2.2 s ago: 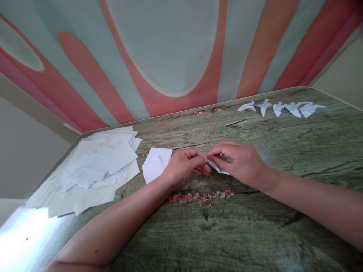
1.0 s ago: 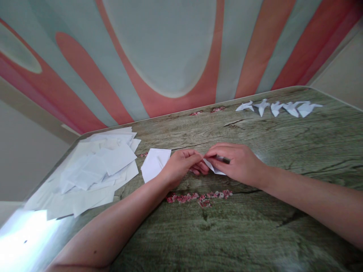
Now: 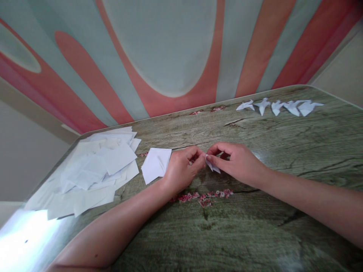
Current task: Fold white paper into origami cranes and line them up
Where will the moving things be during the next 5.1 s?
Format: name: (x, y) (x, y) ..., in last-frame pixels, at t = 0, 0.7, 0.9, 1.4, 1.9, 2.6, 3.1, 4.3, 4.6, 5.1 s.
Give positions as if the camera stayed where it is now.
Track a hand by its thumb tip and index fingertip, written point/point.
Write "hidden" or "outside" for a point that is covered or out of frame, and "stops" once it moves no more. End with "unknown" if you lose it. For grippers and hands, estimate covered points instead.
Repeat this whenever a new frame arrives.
small white folded paper crane: (213, 165) (213, 167) (213, 168) (207, 157) (208, 156) (208, 157) (210, 160) (205, 151) (204, 155) (206, 152)
left hand: (205, 156)/(205, 165) (205, 158)/(204, 166) (206, 159)/(205, 166) (201, 154)/(199, 159) (205, 156)/(203, 160) (206, 152)/(204, 157) (207, 156)/(208, 159) (201, 147)/(197, 150) (205, 153)/(202, 152) (208, 155)/(204, 155)
right hand: (209, 158)/(208, 161) (210, 159)/(210, 164) (209, 159)/(210, 165) (212, 153)/(212, 156) (211, 154)/(211, 154) (211, 155)/(210, 155) (212, 156)/(212, 159) (212, 148)/(209, 147) (211, 157)/(207, 157) (209, 155)/(209, 152)

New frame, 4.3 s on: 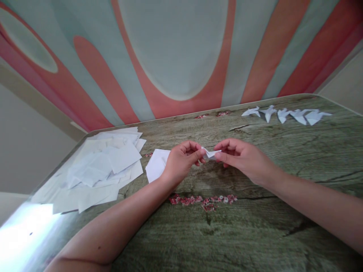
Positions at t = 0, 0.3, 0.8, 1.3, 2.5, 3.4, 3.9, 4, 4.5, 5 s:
small white folded paper crane: (210, 154) (209, 158) (211, 156) (212, 159) (210, 163) (210, 155) (209, 157) (209, 156) (211, 158) (213, 160)
left hand: (207, 150)/(202, 153) (211, 157)/(207, 155) (213, 158)/(209, 159) (214, 161)/(211, 162) (209, 163)/(208, 169) (209, 155)/(208, 155) (210, 159)/(211, 153) (210, 159)/(213, 153) (210, 158)/(206, 155) (212, 160)/(208, 155)
right hand: (218, 152)/(215, 150) (217, 161)/(212, 161) (215, 158)/(214, 156) (214, 159)/(215, 161) (214, 163)/(215, 166) (216, 156)/(216, 162) (212, 163)/(212, 165) (212, 163)/(212, 165) (214, 160)/(215, 165) (217, 162)/(218, 165)

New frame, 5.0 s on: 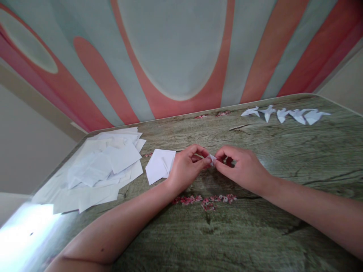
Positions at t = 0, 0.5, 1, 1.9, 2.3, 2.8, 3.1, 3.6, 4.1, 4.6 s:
left hand: (212, 160)/(208, 155) (215, 162)/(213, 157) (210, 160)/(213, 164) (217, 166)/(216, 171) (214, 165)/(209, 176) (213, 157)/(211, 160) (214, 160)/(210, 160) (210, 166)/(213, 167) (215, 172)/(214, 171) (212, 161)/(209, 165)
right hand: (216, 162)/(218, 165) (218, 163)/(221, 166) (212, 162)/(213, 159) (214, 154)/(215, 158) (214, 158)/(216, 162) (213, 158)/(216, 162) (214, 158)/(210, 154) (215, 160)/(208, 156) (213, 165)/(210, 166) (215, 158)/(212, 157)

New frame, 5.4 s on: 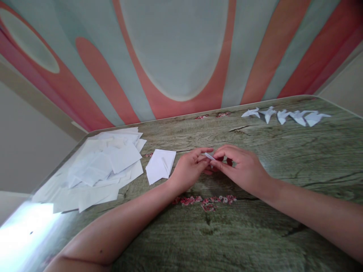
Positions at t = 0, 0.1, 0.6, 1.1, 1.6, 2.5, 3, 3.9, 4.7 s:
small white folded paper crane: (210, 157) (209, 157) (209, 155) (210, 161) (208, 165) (211, 165) (211, 164) (211, 156) (213, 156)
left hand: (212, 161)/(216, 156) (212, 160)/(211, 155) (214, 161)/(218, 161) (216, 169)/(217, 167) (212, 168)/(211, 174) (213, 165)/(210, 166) (212, 167)/(209, 162) (210, 156)/(210, 161) (212, 157)/(207, 159)
right hand: (214, 163)/(213, 163) (214, 162)/(214, 162) (216, 162)/(213, 161) (215, 161)/(210, 158) (213, 167)/(212, 163) (219, 161)/(210, 159) (214, 164)/(210, 156) (216, 156)/(211, 153) (215, 157)/(218, 162)

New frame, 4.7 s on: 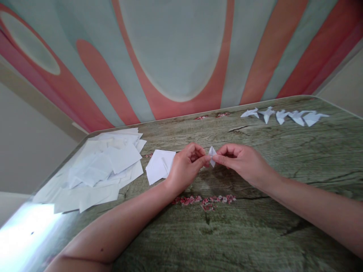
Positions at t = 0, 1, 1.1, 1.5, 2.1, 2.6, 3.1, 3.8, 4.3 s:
left hand: (211, 157)/(207, 159) (210, 158)/(210, 157) (209, 158)/(210, 157) (209, 160)/(212, 160) (210, 159)/(212, 153) (211, 158)/(209, 158) (213, 160)/(212, 165) (212, 160)/(210, 166) (213, 166)/(213, 171)
right hand: (214, 157)/(218, 162) (214, 158)/(213, 158) (214, 158)/(213, 158) (217, 160)/(218, 164) (216, 161)/(216, 160) (213, 160)/(213, 156) (214, 157)/(215, 162) (213, 160)/(216, 166) (212, 160)/(213, 159)

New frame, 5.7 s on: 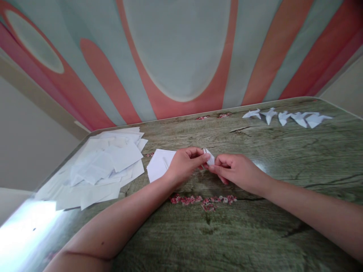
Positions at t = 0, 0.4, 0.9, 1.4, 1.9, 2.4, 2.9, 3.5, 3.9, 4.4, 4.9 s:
left hand: (212, 156)/(209, 161) (214, 157)/(209, 160) (216, 161)/(215, 166) (214, 160)/(215, 166) (211, 158)/(214, 163) (212, 157)/(213, 163) (213, 159)/(214, 165) (214, 160)/(215, 166) (216, 160)/(215, 166) (214, 161)/(212, 169) (209, 152)/(214, 166)
right hand: (210, 167)/(219, 176) (215, 159)/(216, 161) (217, 159)/(217, 161) (217, 161)/(215, 162) (217, 159)/(212, 160) (215, 158)/(214, 160) (214, 159)/(214, 162) (213, 160)/(214, 163) (213, 160)/(213, 159) (212, 161)/(214, 166) (219, 158)/(216, 160)

